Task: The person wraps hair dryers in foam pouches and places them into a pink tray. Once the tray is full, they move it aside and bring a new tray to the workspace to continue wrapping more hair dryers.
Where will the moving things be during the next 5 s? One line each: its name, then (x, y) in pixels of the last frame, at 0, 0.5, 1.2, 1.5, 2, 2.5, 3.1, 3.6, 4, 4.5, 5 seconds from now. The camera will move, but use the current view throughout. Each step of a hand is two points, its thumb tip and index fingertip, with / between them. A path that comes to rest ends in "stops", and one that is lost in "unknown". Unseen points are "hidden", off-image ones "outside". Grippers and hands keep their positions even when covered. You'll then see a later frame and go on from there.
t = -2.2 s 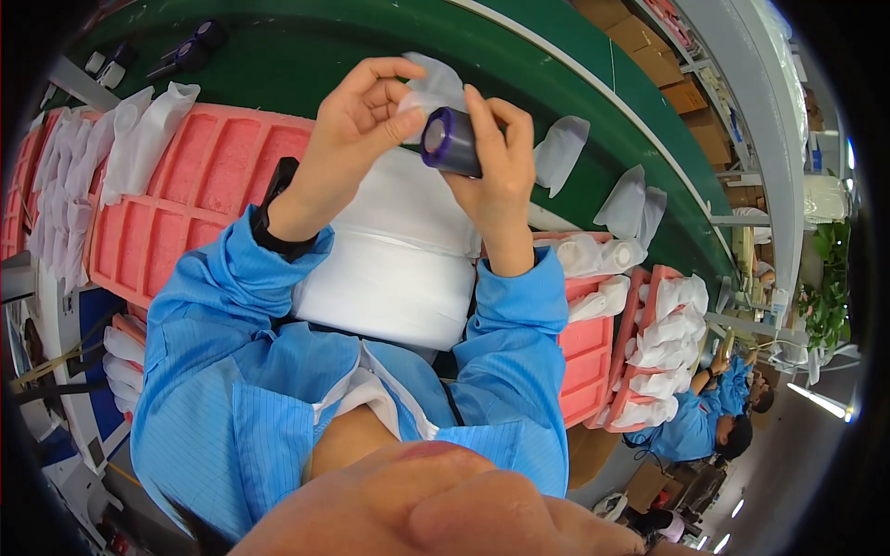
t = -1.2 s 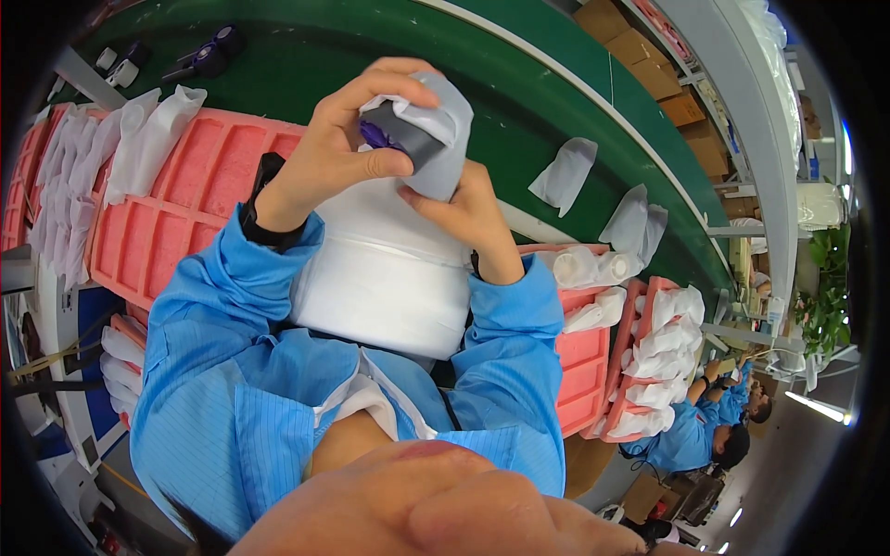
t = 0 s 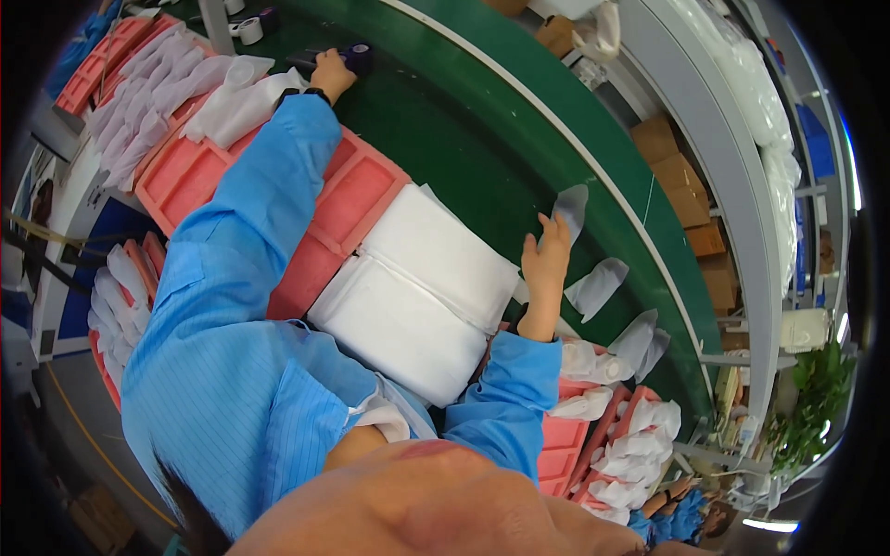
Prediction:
white foam pouch: (569, 215) (594, 262) stops
dark gray hair dryer with purple ring: (345, 60) (522, 219) (583, 254) (597, 274) (534, 234) (534, 227) (502, 214) (528, 191) (533, 188) (555, 212) hidden
white foam pouch: hidden hidden (462, 265) (469, 248) (513, 195) (516, 212) (515, 203) (538, 196) (544, 196) (555, 208) (596, 274)
dark gray hair dryer with purple ring: (387, 63) (387, 63) (387, 63) (387, 63) (387, 63) (387, 63) (387, 63) (387, 63) (387, 63) (387, 63) (518, 211)
left hand: (355, 71)/(331, 53) (514, 234)/(519, 187) (488, 284)/(486, 275) (504, 236)/(500, 240) (500, 174)/(502, 173) (499, 268)/(524, 267) (516, 248)/(542, 224) (510, 211)/(513, 164) (506, 211)/(497, 199) (371, 92)/(372, 67) (468, 207)/(497, 189)
right hand: (530, 237)/(546, 215) (492, 233)/(522, 205) (561, 285)/(605, 248) (591, 313)/(622, 272) (505, 255)/(534, 212) (513, 239)/(556, 202) (546, 260)/(583, 212) (515, 239)/(538, 216) (499, 240)/(526, 213) (527, 239)/(553, 214) (507, 233)/(546, 198)

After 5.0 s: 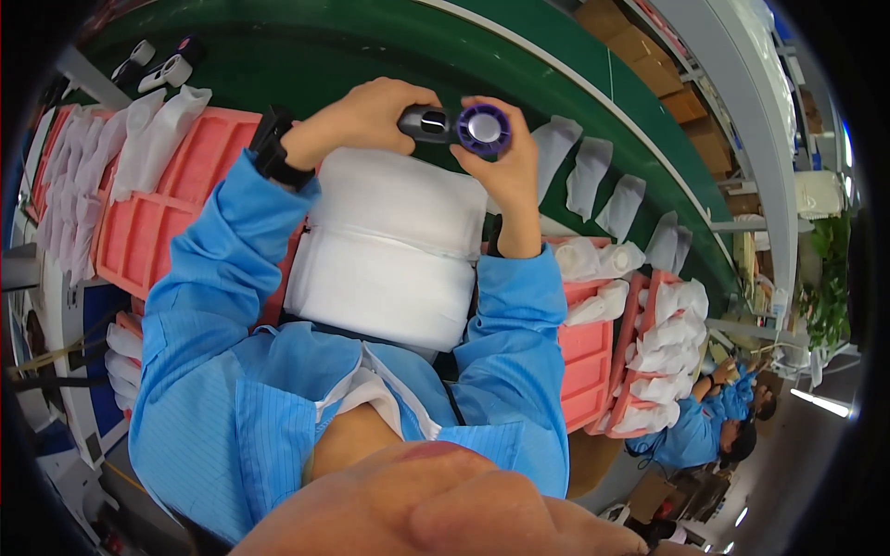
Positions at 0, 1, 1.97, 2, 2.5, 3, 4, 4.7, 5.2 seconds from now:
dark gray hair dryer with purple ring: (451, 126) (575, 153) (473, 162) (475, 162) (427, 132) (425, 111) (393, 109) hidden hidden
white foam pouch: hidden (422, 192) (443, 125) (447, 126) (426, 111) (447, 109) (404, 114) (575, 153) (575, 153)
white hair dryer: (168, 74) (168, 74) (168, 74) (168, 74) (168, 74) (168, 74) (168, 74) (306, 74) (504, 117)
left hand: (404, 141)/(430, 110) (447, 177)/(443, 177) (444, 189)/(469, 169) (445, 191)/(472, 173) (439, 152)/(453, 103) (432, 138)/(423, 93) (382, 55)/(369, 50) (325, 76)/(306, 43) (456, 178)/(451, 147)
right hand: (456, 152)/(486, 100) (583, 182)/(622, 144) (451, 168)/(461, 111) (453, 167)/(465, 110) (427, 171)/(469, 121) (437, 166)/(449, 134) (453, 163)/(462, 138) (458, 146)/(492, 96) (490, 133)/(520, 113)

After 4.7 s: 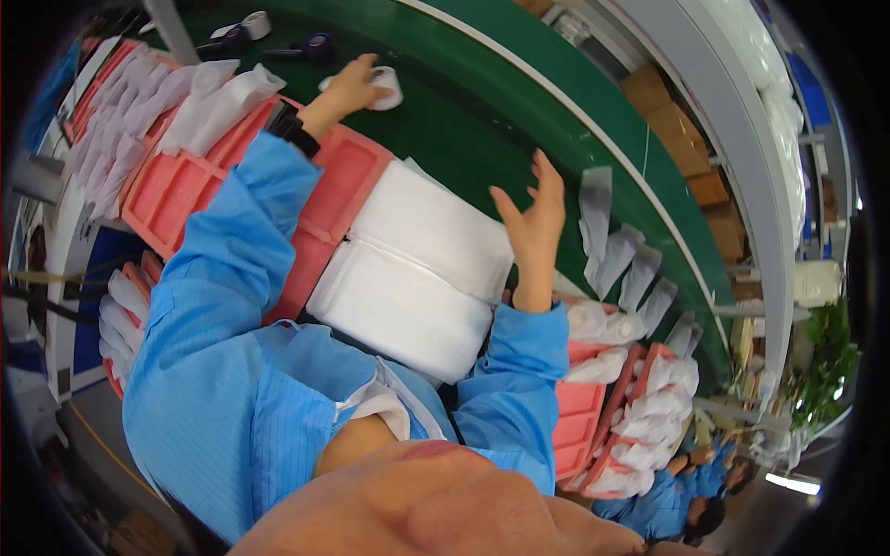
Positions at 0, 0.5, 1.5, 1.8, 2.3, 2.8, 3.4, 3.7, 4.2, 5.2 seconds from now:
white hair dryer: (371, 88) (555, 176) (554, 212) (529, 198) (519, 183) (498, 193) (534, 180) (471, 171) (493, 168) (359, 114)
white foam pouch: hidden hidden (461, 212) (457, 181) (469, 142) (452, 122) (517, 168) (479, 167) (496, 170) (437, 134)
left hand: (386, 95)/(376, 57) (492, 221)/(492, 191) (487, 187)/(481, 187) (478, 160)/(475, 159) (469, 147)/(472, 138) (472, 161)/(473, 153) (486, 228)/(509, 197) (474, 206)/(496, 154) (486, 193)/(486, 157) (458, 130)/(461, 77)
right hand: (499, 191)/(541, 152) (533, 186)/(562, 172) (549, 245)/(575, 202) (516, 241)/(549, 190) (502, 220)/(536, 180) (479, 213)/(515, 169) (489, 197)/(546, 158) (467, 210)/(500, 158) (485, 204)/(508, 178) (466, 229)/(479, 181)

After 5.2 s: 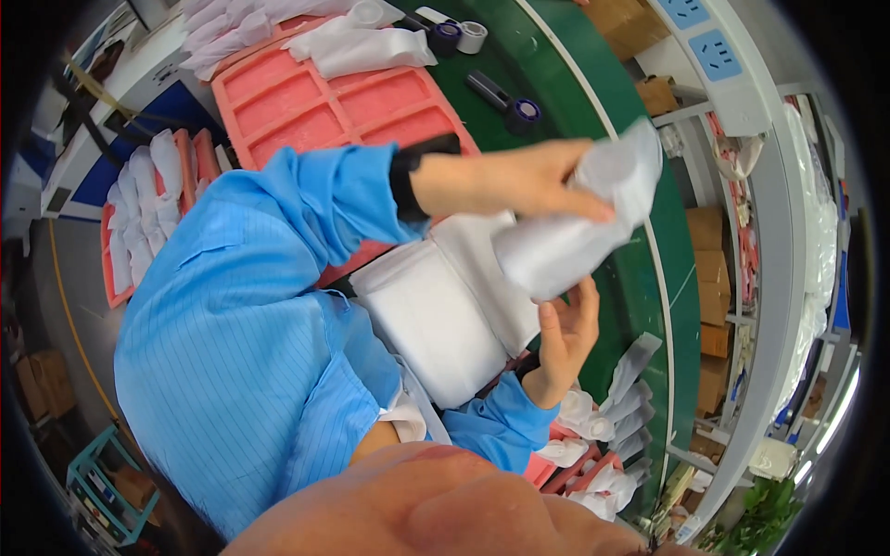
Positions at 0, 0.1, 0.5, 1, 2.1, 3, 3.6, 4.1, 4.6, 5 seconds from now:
white hair dryer: (591, 195) (547, 125) (262, 56) hidden hidden hidden hidden hidden hidden hidden
white foam pouch: (581, 215) (529, 145) (256, 63) stops
dark gray hair dryer with purple ring: (506, 103) (506, 103) (506, 103) (506, 103) (617, 290) (606, 282) (595, 287) (558, 255) (580, 268) (564, 235)
white foam pouch: hidden hidden hidden hidden (503, 278) (499, 271) (538, 244) (577, 237) (589, 261) (592, 252)
left hand: (601, 224)/(617, 176) (550, 150)/(570, 100) (273, 61)/(275, 26) (490, 110)/(523, 83) (526, 306)/(539, 291) (515, 294)/(517, 288) (567, 235)/(563, 236) (570, 239)/(585, 230) (560, 269)/(600, 248) (572, 252)/(597, 220)
right hand: (545, 296)/(575, 263) (553, 298)/(581, 266) (557, 293)/(575, 268) (558, 291)/(571, 270) (609, 309)/(650, 309) (604, 310)/(637, 297) (591, 308)/(624, 290) (547, 257)/(596, 237) (558, 259)/(612, 257) (529, 258)/(560, 240)

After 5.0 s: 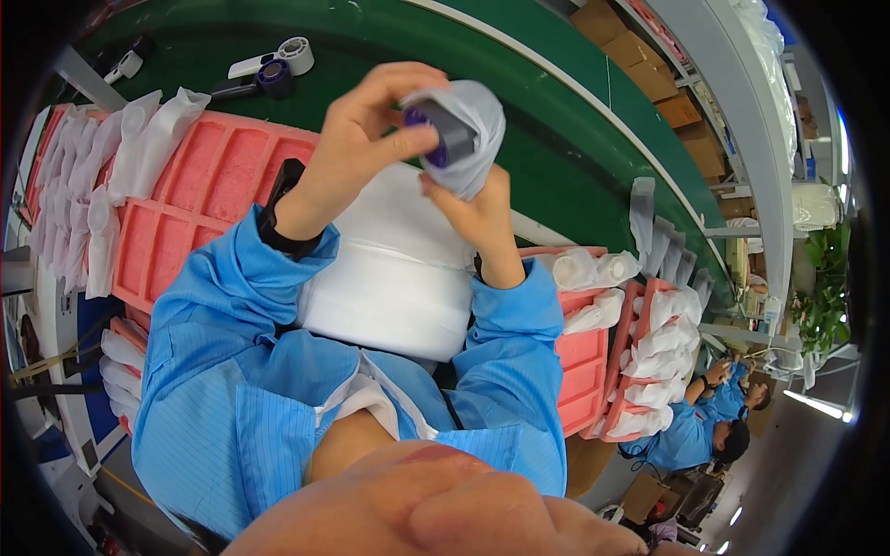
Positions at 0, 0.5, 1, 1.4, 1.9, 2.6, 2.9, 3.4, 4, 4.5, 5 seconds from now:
dark gray hair dryer with purple ring: (444, 133) (489, 123) (463, 131) (143, 181) hidden hidden hidden hidden hidden hidden hidden
white foam pouch: (469, 135) (486, 123) (409, 135) (122, 198) (130, 233) stops
dark gray hair dryer with purple ring: (259, 82) (259, 82) (259, 82) (259, 82) (282, 89) (472, 143) (558, 142) (513, 134) (523, 166) (465, 157) (458, 156)
white foam pouch: hidden hidden hidden hidden hidden hidden hidden (416, 212) (405, 181) (414, 114) (410, 116)
left hand: (441, 157)/(443, 101) (439, 142)/(426, 111) (448, 164)/(432, 87) (150, 210)/(116, 171) (267, 108)/(269, 77) (432, 149)/(460, 115) (459, 170)/(460, 145) (444, 202)/(437, 193) (428, 140)/(423, 142) (414, 113)/(417, 124) (400, 119)/(395, 116)
right hand: (424, 184)/(440, 143) (449, 161)/(466, 135) (423, 211)/(423, 172) (451, 185)/(445, 159) (446, 182)/(440, 165) (467, 168)/(496, 121) (541, 171)/(581, 138) (517, 165)/(552, 128) (533, 194)/(573, 146) (477, 183)/(499, 137) (470, 178)/(496, 137)

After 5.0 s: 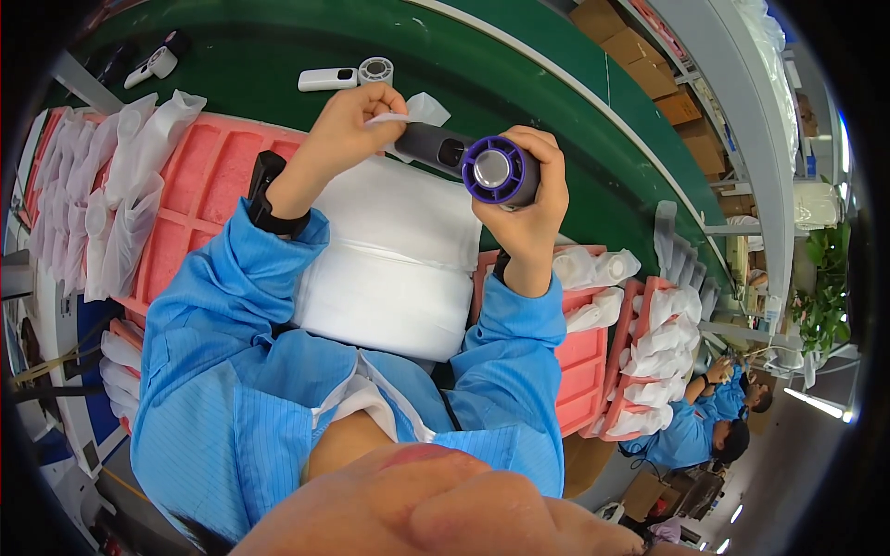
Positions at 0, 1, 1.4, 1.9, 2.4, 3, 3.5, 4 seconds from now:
dark gray hair dryer with purple ring: (469, 158) (443, 159) (450, 147) (400, 133) (404, 135) (416, 114) (410, 131) (164, 125)
white foam pouch: (417, 117) (418, 103) (442, 118) (411, 112) (434, 130) (446, 114) (442, 120) (170, 119)
left hand: (407, 119)/(402, 116) (413, 114)/(415, 114) (446, 192)/(459, 167) (420, 163)/(435, 102) (423, 147)/(412, 113) (427, 168)/(410, 151) (367, 142)/(392, 93) (210, 129)/(172, 106)
right hand: (480, 182)/(508, 139) (426, 172)/(477, 139) (436, 163)/(472, 108) (425, 176)/(474, 116) (433, 170)/(448, 136) (411, 174)/(418, 143) (417, 196)/(408, 171) (397, 209)/(388, 180)

